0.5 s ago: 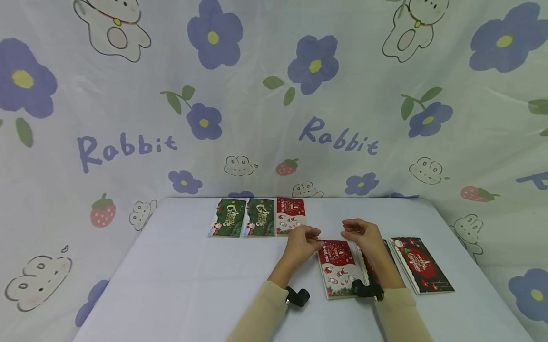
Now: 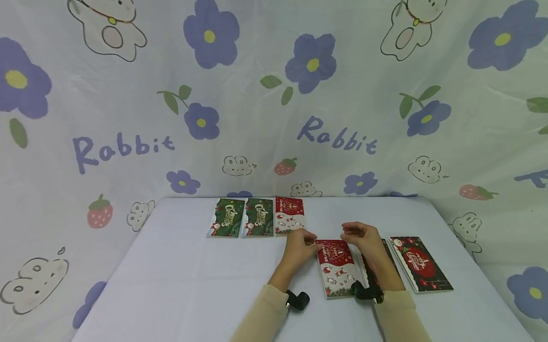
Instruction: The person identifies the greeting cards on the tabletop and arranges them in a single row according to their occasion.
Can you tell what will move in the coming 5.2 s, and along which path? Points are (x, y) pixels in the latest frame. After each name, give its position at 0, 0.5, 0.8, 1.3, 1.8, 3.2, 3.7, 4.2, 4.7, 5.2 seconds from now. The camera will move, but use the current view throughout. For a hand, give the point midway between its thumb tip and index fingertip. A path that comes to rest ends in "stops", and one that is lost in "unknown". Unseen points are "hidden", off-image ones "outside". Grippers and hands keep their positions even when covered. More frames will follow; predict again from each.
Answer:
red and white Christmas card: (337, 268) (340, 266) (339, 265) (336, 264) (336, 262) (330, 234) (327, 232) (327, 229) (323, 212) (321, 211)
left hand: (311, 244) (312, 244) (311, 243) (310, 240) (311, 237) (308, 233) (304, 231) (303, 226) (301, 211) (299, 208)
right hand: (334, 231) (337, 230) (338, 230) (335, 234) (336, 234) (336, 230) (334, 231) (333, 227) (328, 210) (324, 210)

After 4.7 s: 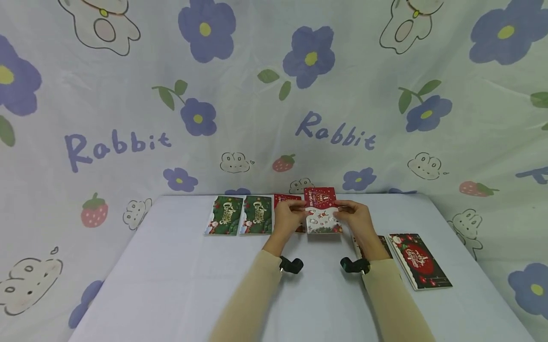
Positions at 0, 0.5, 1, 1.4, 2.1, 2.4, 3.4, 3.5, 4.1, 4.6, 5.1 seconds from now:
left hand: (299, 209) (298, 206) (298, 209) (298, 211) (298, 212) (298, 213) (301, 211) (302, 210) (307, 212) (330, 224) (347, 235)
right hand: (327, 208) (323, 207) (321, 210) (321, 212) (321, 213) (321, 213) (321, 210) (321, 209) (324, 209) (346, 218) (368, 227)

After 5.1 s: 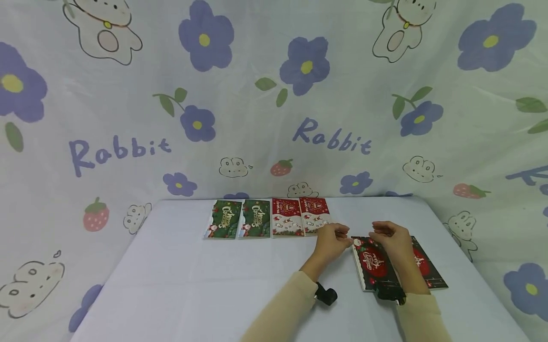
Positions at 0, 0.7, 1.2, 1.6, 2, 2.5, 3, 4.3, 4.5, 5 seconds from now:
dark Christmas card with red circle: (374, 262) (374, 262) (375, 262) (375, 262) (376, 262) (378, 261) (378, 257) (360, 233) (360, 233) (355, 222)
left hand: (344, 237) (346, 244) (348, 243) (348, 243) (349, 243) (351, 247) (355, 257) (338, 234) (337, 233) (332, 223)
right hand: (364, 229) (373, 238) (373, 238) (373, 239) (374, 239) (375, 235) (377, 234) (366, 234) (366, 232) (361, 222)

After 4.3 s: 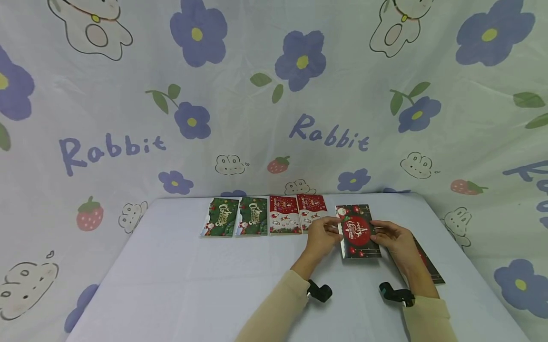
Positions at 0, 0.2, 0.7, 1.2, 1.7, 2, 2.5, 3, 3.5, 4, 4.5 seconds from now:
dark Christmas card with red circle: (357, 231) (357, 230) (353, 220) (348, 211) stops
left hand: (335, 231) (334, 230) (330, 220) (326, 212) (323, 210) (322, 211) (322, 213) (322, 213) (324, 212) (327, 208) (331, 215)
right hand: (364, 231) (363, 229) (358, 219) (351, 210) (346, 209) (345, 210) (344, 213) (344, 215) (345, 215) (347, 207) (346, 214)

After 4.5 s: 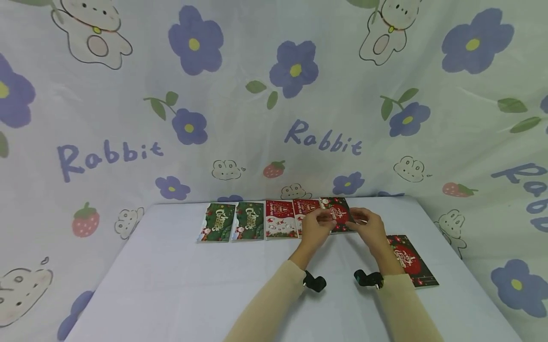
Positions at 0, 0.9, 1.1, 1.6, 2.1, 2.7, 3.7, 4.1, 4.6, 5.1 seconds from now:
dark Christmas card with red circle: (408, 260) (408, 260) (408, 260) (407, 261) (406, 260) (402, 260) (401, 258) (399, 258) (393, 250) (392, 245)
left hand: (326, 218) (361, 235) (369, 240) (377, 248) (379, 250) (378, 250) (374, 243) (372, 244) (366, 237) (366, 236)
right hand: (341, 217) (381, 227) (390, 231) (401, 238) (400, 240) (399, 240) (395, 233) (396, 232) (395, 239) (394, 241)

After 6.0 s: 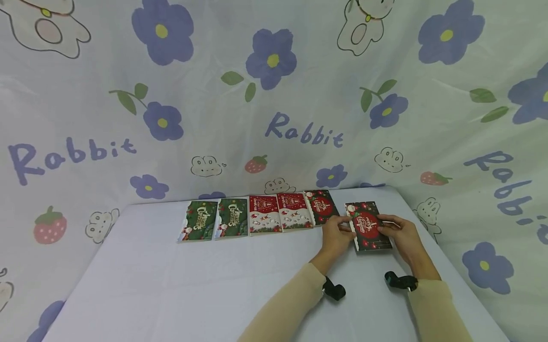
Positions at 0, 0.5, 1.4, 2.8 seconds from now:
dark Christmas card with red circle: (367, 225) (362, 211) (353, 205) (350, 205)
left hand: (347, 228) (341, 213) stops
right hand: (370, 222) (365, 209) (355, 206) (353, 207)

